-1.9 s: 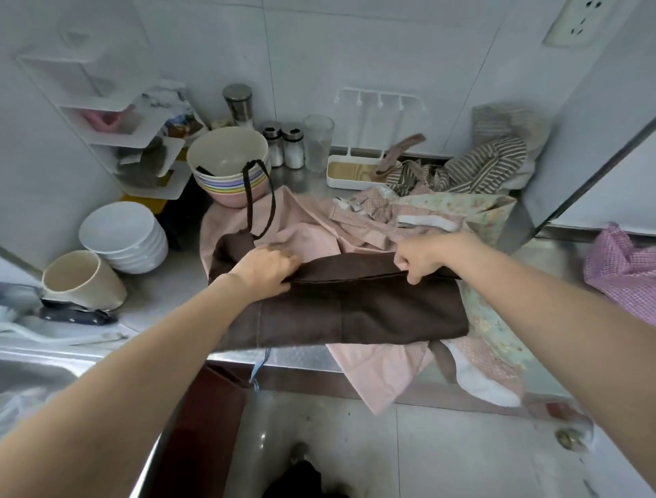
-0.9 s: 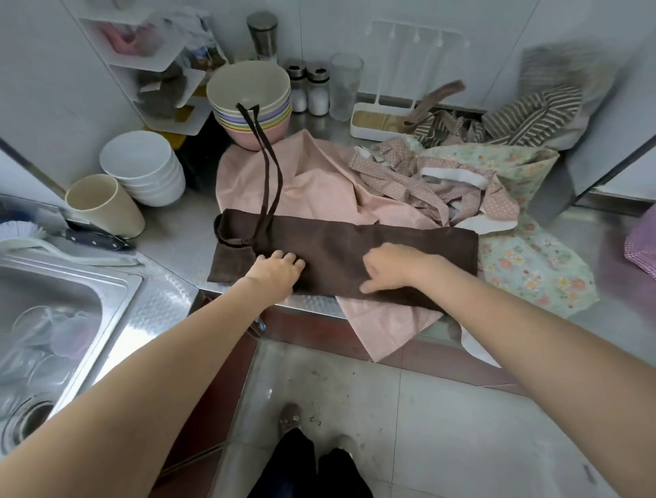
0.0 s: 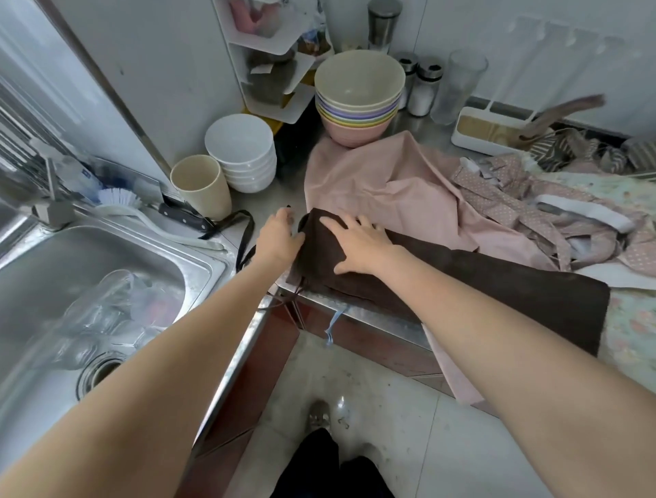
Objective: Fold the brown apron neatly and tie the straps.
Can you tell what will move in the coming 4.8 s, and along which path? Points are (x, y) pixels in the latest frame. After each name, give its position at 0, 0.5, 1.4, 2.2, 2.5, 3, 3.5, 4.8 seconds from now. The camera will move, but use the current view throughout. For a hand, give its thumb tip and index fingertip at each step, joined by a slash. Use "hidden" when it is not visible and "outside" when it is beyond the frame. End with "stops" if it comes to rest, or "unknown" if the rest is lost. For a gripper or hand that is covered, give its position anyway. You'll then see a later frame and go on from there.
brown apron: (441, 282) (445, 295) (413, 285) (399, 271) (408, 278) (421, 274) (441, 283) (430, 280)
left hand: (301, 232)/(290, 212) (306, 244)/(303, 252) (322, 207)/(320, 209) (372, 223)/(372, 198) (414, 259)/(407, 231) (441, 311)/(403, 301) (455, 339)/(469, 366) (468, 420)/(464, 377)
right hand: (336, 269)/(323, 216) (332, 303)/(326, 236) (326, 212)/(330, 210) (398, 250)/(405, 223) (462, 267)/(442, 246) (498, 342)/(456, 279) (525, 322)/(504, 300) (521, 300)/(495, 320)

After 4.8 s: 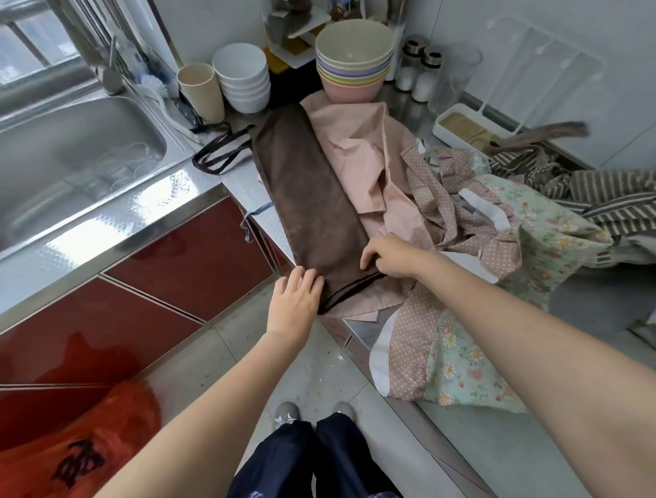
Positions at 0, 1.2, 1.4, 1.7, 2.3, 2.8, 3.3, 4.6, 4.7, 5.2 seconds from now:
brown apron: (313, 207) (318, 202) (319, 201) (318, 200) (316, 194) (314, 192) (314, 193) (310, 188) stops
left hand: (295, 328)/(310, 297) (295, 256)/(291, 275) (297, 257)/(285, 245) (318, 292)/(310, 278) (302, 255)/(308, 251) (285, 232)/(275, 251) (305, 260)/(301, 223) (288, 242)/(300, 203) (284, 233)/(300, 200) (287, 190)/(280, 188)
right hand: (384, 258)/(359, 268) (357, 241)/(366, 244) (367, 244)/(367, 243) (363, 247)/(362, 248) (354, 256)/(344, 245) (342, 221)/(350, 232) (347, 235)/(338, 222) (331, 214)/(328, 197) (316, 219)/(324, 211) (318, 193)/(333, 200)

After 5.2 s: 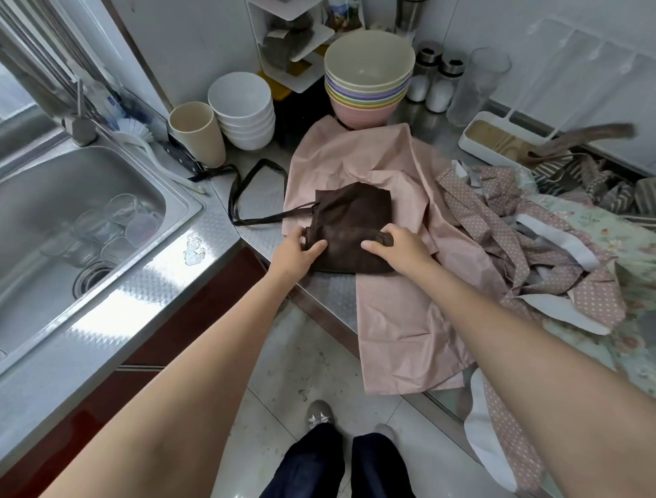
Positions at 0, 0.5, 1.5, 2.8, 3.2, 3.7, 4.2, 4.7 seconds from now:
brown apron: (351, 231) (348, 229) (340, 210) (357, 222) (358, 212) (344, 195) (334, 140) (351, 116)
left hand: (326, 240)/(313, 236) (330, 272)/(329, 222) (321, 218)/(306, 199) (351, 161)/(357, 161) (335, 163)/(322, 159) (334, 190)/(336, 176) (328, 128)/(323, 133) (316, 95)/(342, 107)
right hand: (362, 239)/(378, 243) (366, 265)/(371, 247) (351, 202)/(338, 180) (331, 208)/(333, 188) (333, 201)/(330, 185) (337, 151)/(332, 152) (441, 79)/(430, 82) (391, 136)/(388, 137)

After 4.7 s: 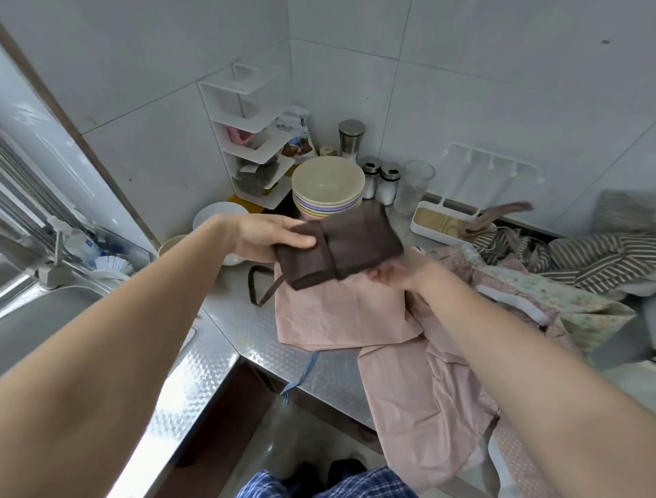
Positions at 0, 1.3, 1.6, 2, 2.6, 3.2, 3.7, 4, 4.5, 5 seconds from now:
brown apron: (339, 246) (341, 259) (353, 232) (360, 224) (357, 277) (368, 236) (359, 283) (345, 297) (371, 247) (377, 282)
left hand: (321, 250)/(335, 246) (332, 229)/(330, 236) (302, 210)/(315, 225) (340, 239)/(342, 252) (355, 241)/(343, 250) (348, 260)/(348, 275) (351, 261)/(355, 264) (331, 260)/(335, 257) (365, 286)/(359, 269) (341, 201)/(343, 215)
right hand: (367, 248)/(368, 253) (343, 235)/(331, 237) (364, 224)/(350, 219) (372, 210)/(362, 208) (354, 257)/(343, 254) (377, 226)/(368, 219) (362, 275)/(354, 271) (364, 296)/(358, 288) (381, 236)/(388, 230) (380, 272)/(380, 263)

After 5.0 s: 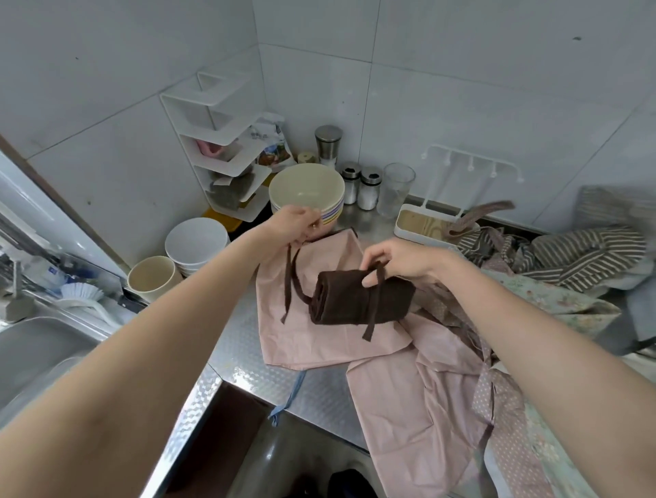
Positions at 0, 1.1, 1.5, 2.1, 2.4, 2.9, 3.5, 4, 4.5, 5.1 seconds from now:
brown apron: (361, 297) (378, 281) (363, 296) (369, 295) (357, 349) (359, 362) (365, 364) (364, 365) (365, 357) (376, 319)
left hand: (319, 214)/(321, 229) (372, 274)/(368, 287) (353, 261)/(353, 273) (343, 280)/(342, 298) (366, 310)/(368, 323) (377, 309)/(376, 320) (387, 317)/(386, 306) (360, 323)/(365, 330) (365, 304)/(362, 308) (360, 268)/(365, 274)
right hand: (363, 285)/(363, 277) (378, 261)/(365, 258) (367, 279)/(369, 271) (377, 282)/(381, 276) (371, 322)/(363, 325) (371, 311)/(368, 307) (369, 309)/(362, 310) (377, 321)/(376, 312) (375, 316)/(389, 324) (387, 303)/(405, 300)

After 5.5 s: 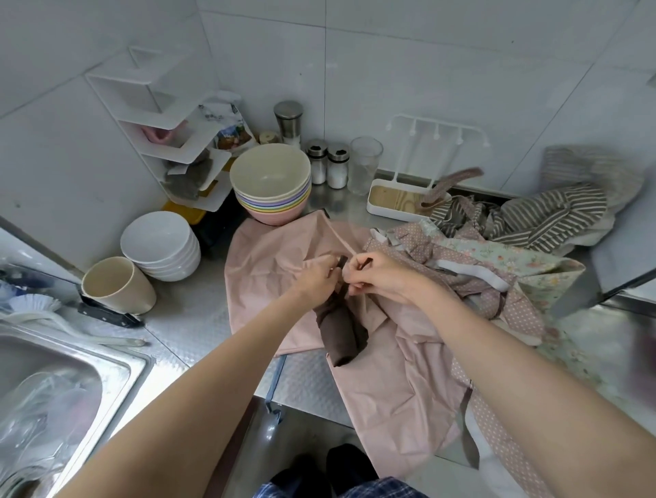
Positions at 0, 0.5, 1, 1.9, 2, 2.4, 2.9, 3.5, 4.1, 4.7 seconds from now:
brown apron: (339, 323) (334, 323) (316, 320) (325, 324) (326, 324) (329, 326) (333, 334) stops
left hand: (334, 269)/(337, 276) (319, 266)/(321, 275) (297, 278)/(299, 279) (352, 273)/(349, 262) (352, 279)/(349, 262) (342, 293)/(346, 301) (341, 292)/(343, 302) (323, 282)/(331, 287) (357, 276)/(357, 285) (351, 300)/(354, 304)
right hand: (345, 281)/(352, 278) (345, 277)/(336, 271) (350, 283)/(349, 284) (346, 274)/(337, 265) (347, 276)/(339, 267) (349, 280)/(345, 281) (339, 292)/(337, 292) (342, 307)/(337, 305) (352, 291)/(350, 292) (357, 301)/(350, 300)

